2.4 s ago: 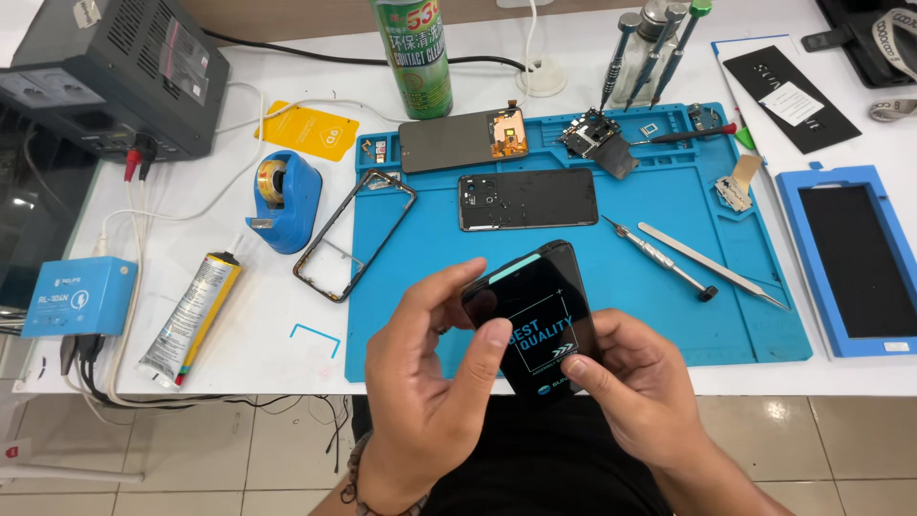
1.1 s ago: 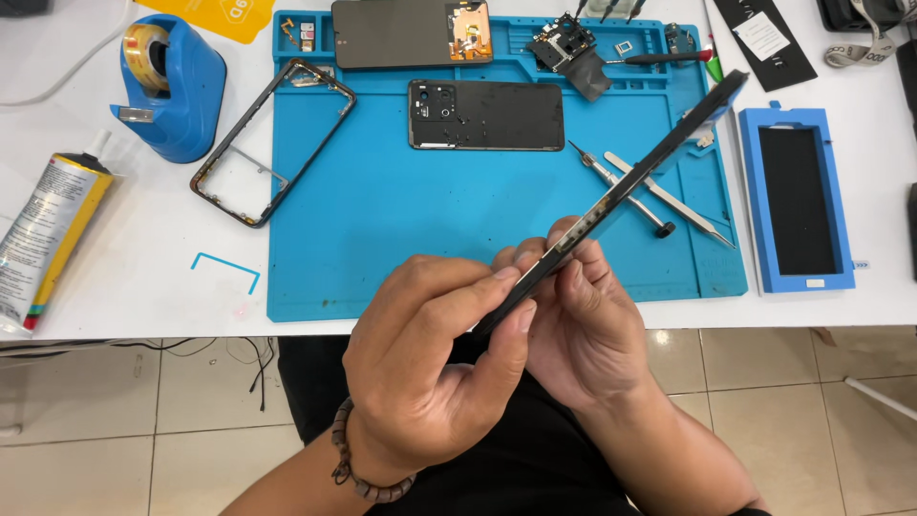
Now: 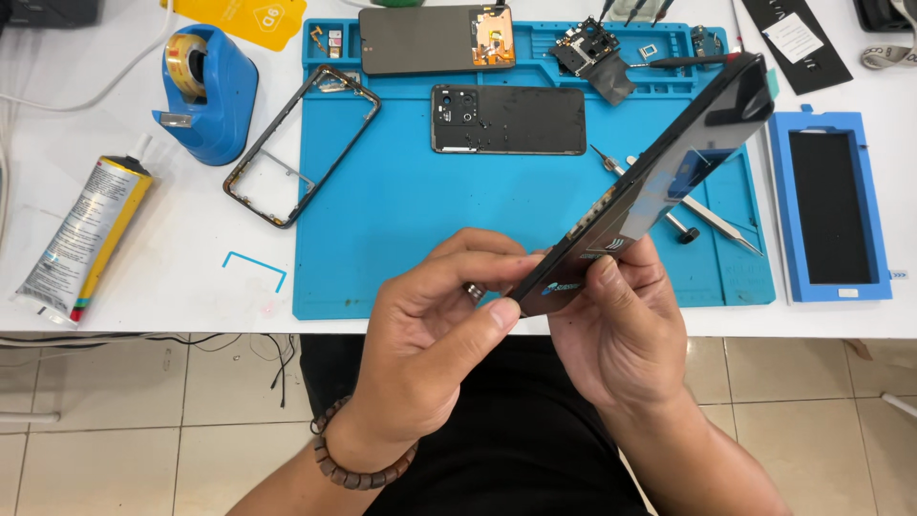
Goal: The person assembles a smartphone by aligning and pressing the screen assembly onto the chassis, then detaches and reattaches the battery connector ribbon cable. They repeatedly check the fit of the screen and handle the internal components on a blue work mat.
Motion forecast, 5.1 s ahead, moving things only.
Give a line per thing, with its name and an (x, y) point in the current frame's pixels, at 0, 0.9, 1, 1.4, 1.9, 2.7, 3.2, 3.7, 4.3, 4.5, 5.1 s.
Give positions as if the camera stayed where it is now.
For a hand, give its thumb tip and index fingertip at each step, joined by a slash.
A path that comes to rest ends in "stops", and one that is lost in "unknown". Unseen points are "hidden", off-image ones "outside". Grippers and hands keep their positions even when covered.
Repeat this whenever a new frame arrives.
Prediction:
black smartphone with printed screen film and open back: (645, 201) (645, 211) (644, 209) (578, 226) (557, 235) (571, 220) (548, 236) (484, 343) (526, 370) (523, 369) (530, 365)
left hand: (512, 307)/(531, 266) (354, 283)/(298, 215) (345, 293)/(296, 222) (394, 339)/(388, 267) (485, 298)/(490, 237) (368, 270)/(368, 241) (321, 296)/(268, 210) (480, 411)/(422, 242) (491, 395)/(467, 358) (473, 394)/(457, 355) (523, 395)/(509, 362)
right hand: (601, 267)/(585, 241) (628, 269)/(607, 232) (627, 266)/(606, 230) (575, 284)/(567, 244) (553, 294)/(549, 270) (572, 277)/(570, 249) (563, 288)/(566, 265) (545, 344)/(533, 322) (593, 392)/(567, 345) (582, 394)/(569, 355) (567, 374)/(562, 340)

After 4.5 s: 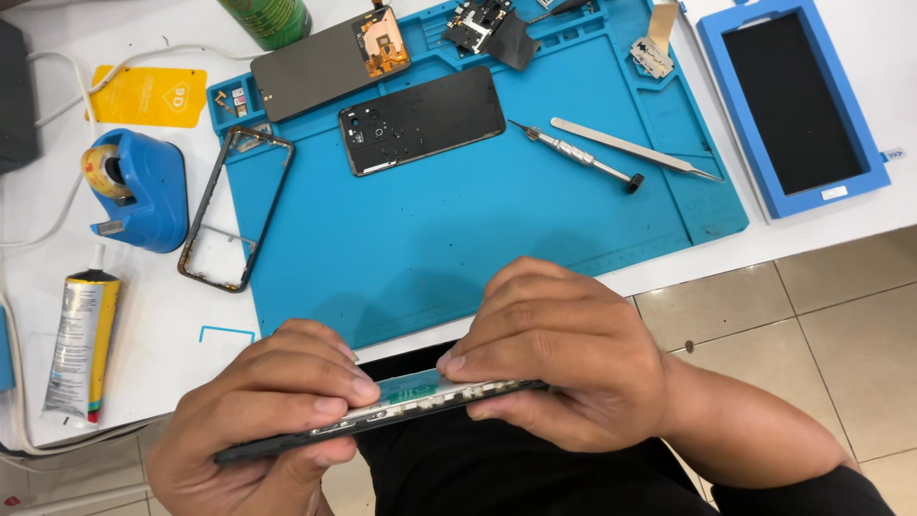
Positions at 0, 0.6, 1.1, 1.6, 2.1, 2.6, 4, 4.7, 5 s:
black smartphone with printed screen film and open back: (401, 401) (420, 391) (413, 391) (414, 396) (433, 319) (428, 333) (439, 257) (490, 222) (476, 226)
left hand: (351, 440)/(335, 404) (388, 435)/(370, 404) (334, 459)/(316, 417) (323, 469)/(318, 430) (350, 423)/(290, 344) (328, 398)/(308, 376) (397, 355)/(388, 324) (430, 389)/(381, 374) (411, 376)/(390, 376)
right hand: (466, 412)/(449, 374) (479, 383)/(469, 349) (496, 369)/(482, 335) (486, 369)/(476, 340) (526, 307)/(513, 283) (494, 339)/(485, 319) (459, 320)/(450, 289) (481, 301)/(473, 261) (483, 301)/(477, 267)

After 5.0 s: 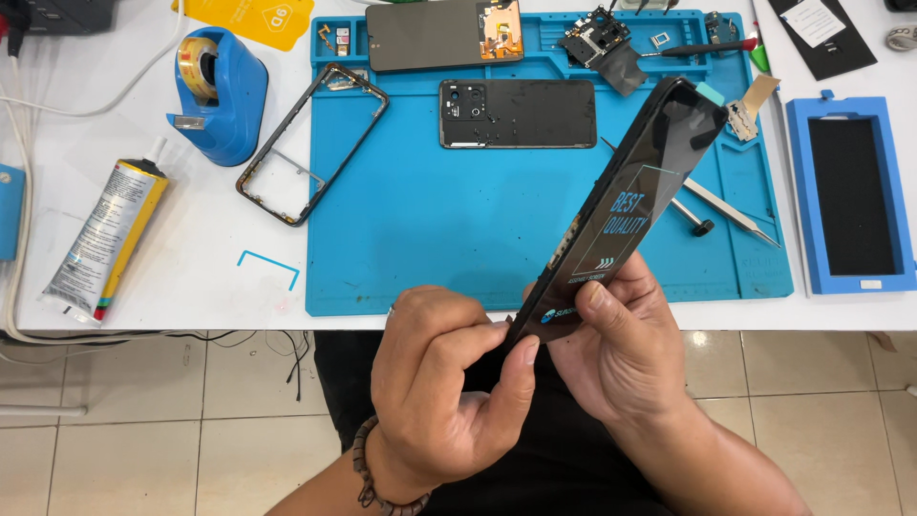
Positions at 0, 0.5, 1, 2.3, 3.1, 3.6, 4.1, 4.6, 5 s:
black smartphone with printed screen film and open back: (619, 218) (617, 225) (610, 226) (445, 273) (467, 266) (482, 267) stops
left hand: (530, 342)/(502, 337) (527, 341)/(506, 343) (516, 337)/(504, 342) (407, 311)/(465, 187) (389, 244)/(488, 201) (394, 244)/(468, 188) (394, 244)/(492, 199) (394, 246)/(497, 204) (392, 243)/(485, 196)
right hand: (588, 292)/(582, 260) (583, 295)/(577, 256) (579, 294)/(580, 254) (592, 325)/(565, 307) (579, 319)/(568, 291) (588, 315)/(553, 324) stops

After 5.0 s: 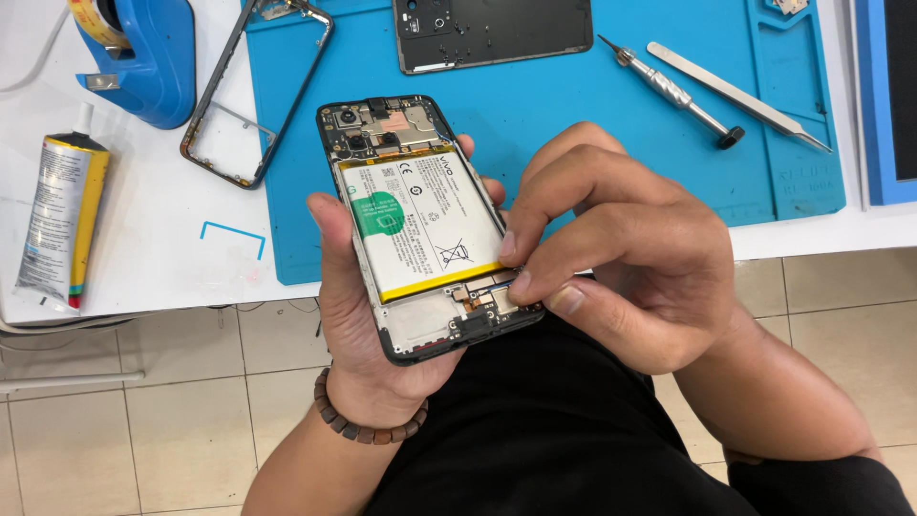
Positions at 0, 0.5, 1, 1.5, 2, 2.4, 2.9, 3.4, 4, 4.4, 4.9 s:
black smartphone with printed screen film and open back: (426, 226) (423, 222) (426, 225) (415, 230) (422, 249) (415, 254) (425, 254) (425, 257) (420, 273) (454, 279) (469, 298)
left hand: (313, 206)/(437, 130) (309, 203)/(439, 130) (319, 210)/(428, 127) (318, 242)/(454, 147) (315, 262)/(469, 152) (318, 280)/(467, 153) (337, 272)/(469, 159) (345, 284)/(472, 158) (347, 317)/(457, 159) (472, 364)/(452, 179) (473, 398)/(454, 193)
right hand: (551, 281)/(522, 294) (537, 334)/(525, 284) (531, 331)/(535, 287) (534, 323)/(528, 302) (534, 363)/(534, 319) (533, 364)/(535, 337) (539, 353)/(535, 335) (540, 356)/(533, 328) (538, 365)/(538, 330) (523, 461)/(468, 209) (482, 373)/(467, 217)

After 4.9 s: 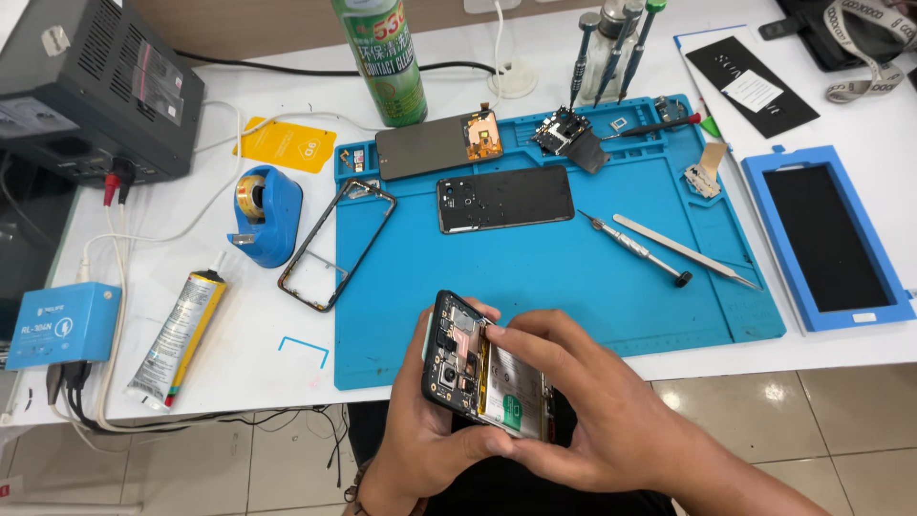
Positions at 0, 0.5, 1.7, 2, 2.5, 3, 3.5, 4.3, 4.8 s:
black smartphone with printed screen film and open back: (494, 380) (512, 382) (494, 346) (478, 338) (474, 361) (474, 378) (480, 398) (497, 384) (502, 383)
left hand: (500, 436)/(484, 312) (510, 439)/(492, 322) (500, 385)/(467, 291) (474, 376)/(454, 284) (433, 349)/(428, 320) (450, 380)/(433, 363) (448, 386)/(427, 368) (432, 394)/(413, 380) (437, 398)/(416, 388)
right hand: (504, 442)/(492, 328) (511, 448)/(502, 331) (496, 417)/(491, 302) (494, 395)/(472, 315) (508, 406)/(461, 341) (523, 394)/(502, 369) (538, 411)/(525, 399) (547, 405)/(534, 402) (546, 412)/(531, 408)

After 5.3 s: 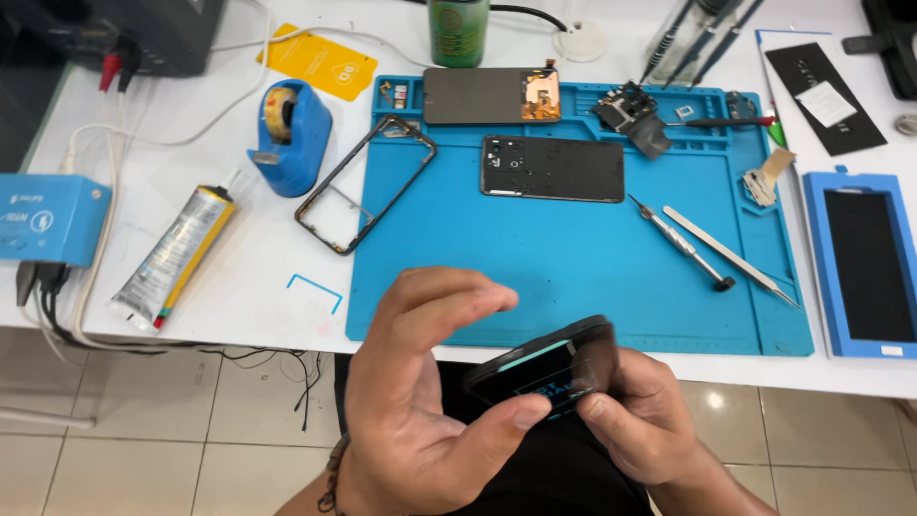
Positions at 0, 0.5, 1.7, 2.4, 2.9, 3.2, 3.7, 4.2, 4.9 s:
black smartphone with printed screen film and open back: (547, 377) (550, 391) (555, 372) (561, 298) (551, 259) (552, 264) (567, 261) (681, 278) (694, 303)
left hand: (538, 394)/(497, 300) (551, 375)/(542, 360) (475, 353)/(466, 337) (497, 299)/(443, 198) (512, 274)/(474, 200) (515, 280)/(461, 193) (528, 293)/(443, 188) (608, 361)/(597, 343) (588, 367)/(582, 354)
right hand: (591, 398)/(589, 402) (574, 412)/(565, 408) (618, 407)/(585, 364) (634, 316)/(605, 314) (626, 321)/(594, 291) (617, 339)/(592, 306) (622, 349)/(603, 281) (634, 348)/(643, 307) (621, 367)/(637, 333)

